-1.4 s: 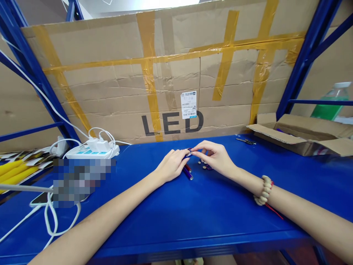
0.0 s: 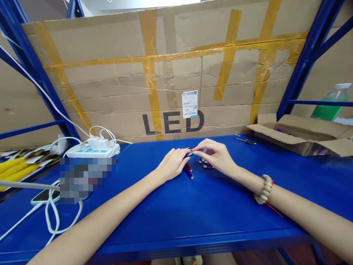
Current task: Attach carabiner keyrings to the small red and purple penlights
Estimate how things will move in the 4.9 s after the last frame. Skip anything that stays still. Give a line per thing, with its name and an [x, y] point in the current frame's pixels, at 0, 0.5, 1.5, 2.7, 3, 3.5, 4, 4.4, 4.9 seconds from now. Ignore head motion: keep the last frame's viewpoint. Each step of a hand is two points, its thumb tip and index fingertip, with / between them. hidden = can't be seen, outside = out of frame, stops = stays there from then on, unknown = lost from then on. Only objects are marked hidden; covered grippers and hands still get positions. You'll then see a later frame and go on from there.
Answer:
purple penlight: [188, 154] [188, 154] [189, 153] [190, 157] [190, 156] [188, 155] [187, 155] [189, 157] [190, 160]
small metal split ring: [191, 152] [192, 152] [194, 153] [195, 157] hidden hidden hidden [193, 157] [194, 160]
left hand: [190, 158]/[192, 153] [190, 157]/[192, 153] [189, 156]/[192, 151] [188, 159]/[193, 156] [188, 159]/[195, 154] [188, 156]/[190, 153] [188, 156]/[190, 153] [190, 158]/[192, 157] [191, 162]/[194, 162]
right hand: [194, 152]/[194, 152] [194, 152]/[193, 152] [195, 153]/[197, 153] [197, 156]/[195, 161] [194, 156]/[199, 166] [191, 157]/[194, 158] [195, 156]/[192, 155] [196, 155]/[194, 157] [194, 161]/[196, 160]

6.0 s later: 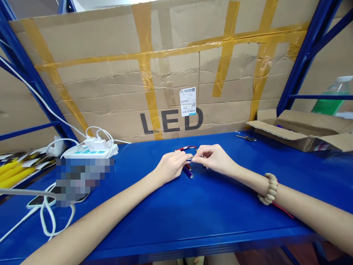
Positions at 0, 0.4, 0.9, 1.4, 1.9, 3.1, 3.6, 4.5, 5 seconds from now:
small metal split ring: [191, 157] [190, 155] [188, 152] [189, 154] [191, 157] hidden hidden [195, 161] [194, 164]
left hand: [189, 161]/[191, 159] [188, 159]/[194, 156] [184, 154]/[189, 152] [187, 156]/[190, 155] [188, 158]/[191, 156] [189, 160]/[193, 157] [187, 157]/[191, 155] [192, 164]/[192, 163] [191, 165]/[187, 168]
right hand: [190, 159]/[194, 162] [190, 157]/[194, 162] [189, 156]/[191, 152] [191, 155]/[190, 153] [191, 156]/[193, 155] [190, 158]/[193, 159] [188, 156]/[192, 158] [200, 156]/[196, 162] [194, 162]/[196, 165]

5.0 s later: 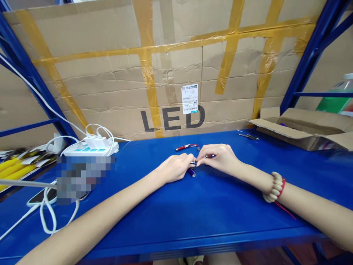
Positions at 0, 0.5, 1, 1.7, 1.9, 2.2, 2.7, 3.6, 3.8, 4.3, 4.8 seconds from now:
purple penlight: [192, 163] [193, 163] [191, 157] [191, 155] [192, 157] [193, 159] [191, 157] [189, 151] stops
small metal split ring: [196, 162] [196, 162] [195, 157] [195, 156] [196, 157] [195, 159] [194, 156] [192, 150] stops
left hand: [193, 164]/[189, 167] [193, 163]/[188, 166] [192, 159]/[194, 157] [194, 157]/[194, 154] [193, 158]/[195, 159] [192, 160]/[194, 160] [192, 159]/[198, 154] [189, 153]/[192, 149] stops
right hand: [196, 160]/[198, 163] [194, 162]/[197, 162] [194, 157]/[197, 158] [196, 156]/[198, 158] [197, 157]/[199, 159] [197, 159]/[201, 164] [193, 155]/[199, 167] [196, 152]/[193, 148] [196, 152]/[195, 149] stops

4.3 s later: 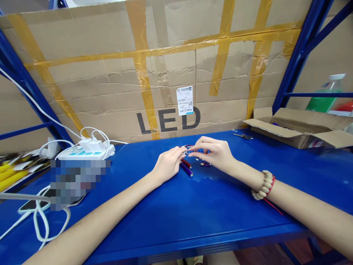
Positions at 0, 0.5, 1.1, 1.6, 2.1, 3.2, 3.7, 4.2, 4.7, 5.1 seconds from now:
left hand: [184, 155]/[188, 151] [184, 155]/[188, 151] [184, 155]/[189, 151] [188, 160]/[191, 157] [188, 161]/[186, 162] [187, 159]/[190, 156] [186, 157]/[188, 154] [185, 155]/[185, 152] stops
right hand: [191, 154]/[190, 151] [191, 154]/[190, 152] [191, 153]/[190, 152] [191, 156]/[192, 157] [190, 158]/[192, 158] [188, 157]/[192, 156] [189, 155]/[191, 155] [199, 145]/[197, 146] [206, 150]/[202, 151] [204, 153]/[205, 154]

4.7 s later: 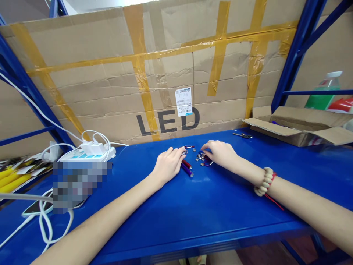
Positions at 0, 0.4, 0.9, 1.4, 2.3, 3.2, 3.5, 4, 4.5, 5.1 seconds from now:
purple penlight: [183, 153] [183, 155] [182, 154] [177, 151] [177, 152] [177, 154] [176, 154] [179, 156] [183, 161] [184, 160]
small metal split ring: [187, 153] [187, 153] [186, 153] [180, 147] [179, 149] [178, 151] [180, 153] [183, 158] [187, 162] [188, 161]
small purple carabiner: [203, 155] [204, 155] [203, 157] [188, 151] [187, 157] [187, 159] [184, 161] [184, 161] hidden hidden
left hand: [185, 155]/[184, 151] [186, 156]/[184, 151] [185, 157]/[183, 152] [180, 151]/[177, 151] [183, 155]/[180, 157] [184, 156]/[182, 156] [180, 154]/[179, 155] [181, 156]/[180, 157] [180, 160]/[184, 162] [181, 160]/[185, 161]
right hand: [206, 151]/[202, 151] [204, 154]/[205, 155] [206, 156]/[203, 157] [192, 153]/[191, 154] [191, 156]/[187, 161] [194, 159]/[194, 170] [191, 161]/[193, 168] [186, 164]/[183, 159] [185, 168]/[185, 168] [184, 166]/[183, 164]

